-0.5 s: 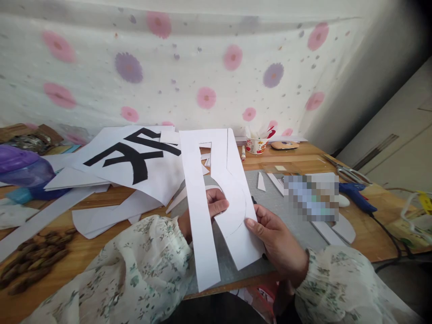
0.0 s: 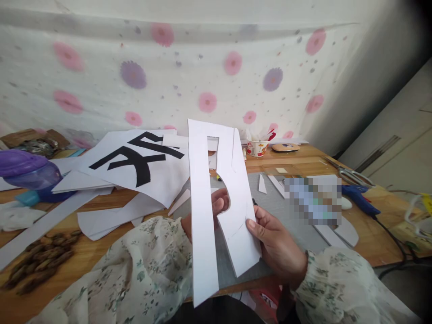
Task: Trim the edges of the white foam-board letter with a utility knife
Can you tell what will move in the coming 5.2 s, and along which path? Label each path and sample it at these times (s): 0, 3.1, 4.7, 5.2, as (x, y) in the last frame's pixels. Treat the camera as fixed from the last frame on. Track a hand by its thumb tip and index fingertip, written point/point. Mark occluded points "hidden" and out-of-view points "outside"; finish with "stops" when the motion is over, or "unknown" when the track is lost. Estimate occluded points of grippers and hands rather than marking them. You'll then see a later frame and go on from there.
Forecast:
black utility knife: (255, 203) (244, 217) (248, 230) (251, 228)
right hand: (246, 221)/(240, 215) (256, 223)/(238, 208) (254, 234)/(234, 215) (246, 237)/(232, 213)

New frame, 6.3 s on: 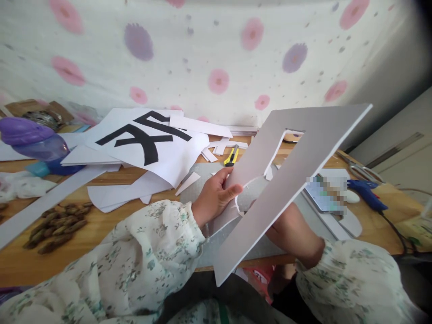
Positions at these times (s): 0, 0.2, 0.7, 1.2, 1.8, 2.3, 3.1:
white foam-board letter: (280, 180) (281, 182) (290, 184) (294, 187) (302, 198) (298, 190) (299, 190)
black utility knife: (243, 213) (246, 213) (253, 215) (252, 217) (256, 220) (255, 219) (253, 217)
left hand: (245, 185)/(242, 174) (243, 185)/(242, 173) (243, 179)/(243, 178) (245, 183)/(246, 181) stops
right hand: (259, 214)/(250, 213) (257, 214)/(248, 212) (256, 215)/(252, 216) (251, 221)/(250, 223) (252, 219)/(253, 222) unknown

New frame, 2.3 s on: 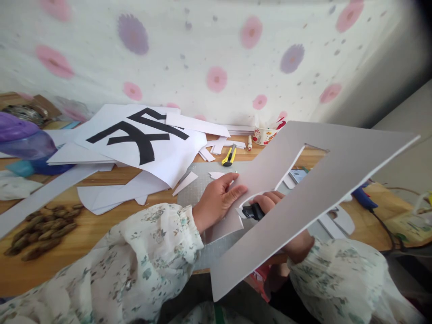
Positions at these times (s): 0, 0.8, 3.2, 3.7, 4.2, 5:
white foam-board letter: (297, 191) (298, 191) (257, 171) (226, 177) (218, 187) (221, 190)
black utility knife: (253, 219) (252, 218) (301, 245) (283, 217) (265, 187) (267, 188)
left hand: (248, 185)/(245, 182) (246, 185)/(244, 182) (204, 148)/(230, 153) (237, 162)/(259, 170) (228, 174)/(231, 198) (238, 176)/(234, 201)

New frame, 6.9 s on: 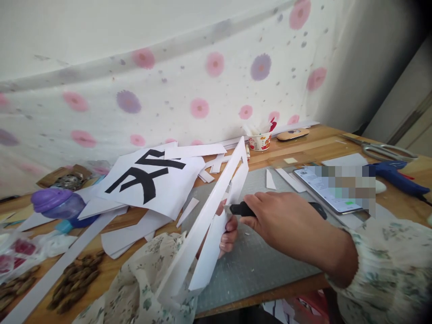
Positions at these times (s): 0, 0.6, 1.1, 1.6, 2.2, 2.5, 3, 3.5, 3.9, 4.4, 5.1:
white foam-board letter: (213, 217) (219, 217) (216, 221) (217, 220) (218, 220) (220, 219) (211, 216) (210, 216) (209, 208) (222, 189) (246, 178)
black utility knife: (265, 209) (274, 195) (283, 180) (267, 211) (272, 198) (274, 195) (274, 181) (271, 201) (264, 251) (269, 239) (302, 219)
right hand: (244, 218)/(254, 214) (251, 203)/(262, 197) (259, 187)/(271, 183) (244, 218)/(256, 214) (250, 204)/(262, 201) (251, 200)/(262, 196) (269, 186)/(281, 184) (259, 204)/(256, 205) (233, 240)/(242, 245) (243, 222)/(258, 228) (273, 208)/(288, 209)

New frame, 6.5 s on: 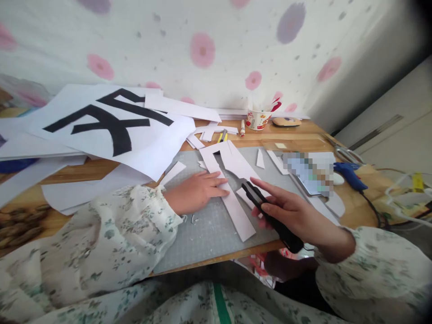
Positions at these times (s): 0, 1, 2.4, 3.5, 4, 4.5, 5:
black utility knife: (271, 217) (298, 229) (276, 257) (281, 262) (280, 258) (278, 255) (280, 265)
left hand: (211, 193)/(230, 197) (208, 195)/(228, 196) (205, 193)/(227, 201) (206, 195)/(227, 202) (210, 198)/(229, 205) (211, 199)/(229, 209) (209, 198)/(229, 209)
right hand: (260, 207)/(248, 184) (250, 219)/(255, 213) (246, 234)/(238, 216) (250, 238)/(241, 220) (248, 234)/(240, 216) (247, 233)/(238, 217) (249, 239)/(240, 222)

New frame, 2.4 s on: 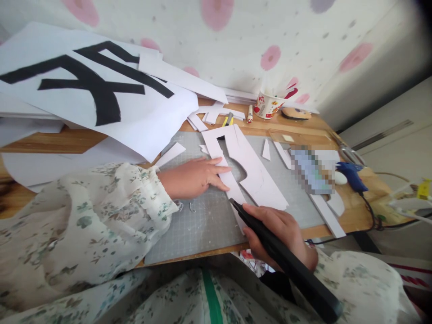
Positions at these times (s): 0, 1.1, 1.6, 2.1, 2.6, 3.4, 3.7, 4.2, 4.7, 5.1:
black utility knife: (283, 257) (288, 263) (287, 258) (286, 255) (287, 266) (291, 284) (292, 291) (310, 294) (298, 256) (294, 255)
left hand: (205, 180)/(228, 191) (206, 183)/(227, 192) (210, 186)/(229, 195) (211, 187)/(230, 200) (209, 187)/(229, 199) (209, 187)/(228, 198) (206, 187)/(227, 197) (205, 187)/(227, 198) (210, 189)/(230, 201) (211, 189)/(231, 201)
right hand: (249, 228)/(243, 210) (253, 233)/(246, 214) (252, 229)/(245, 209) (251, 228)/(243, 211) (252, 234)/(245, 216) (259, 249)/(252, 230) (262, 258)/(256, 237) (278, 263)/(269, 243) (258, 229)/(250, 213) (257, 229)/(246, 213)

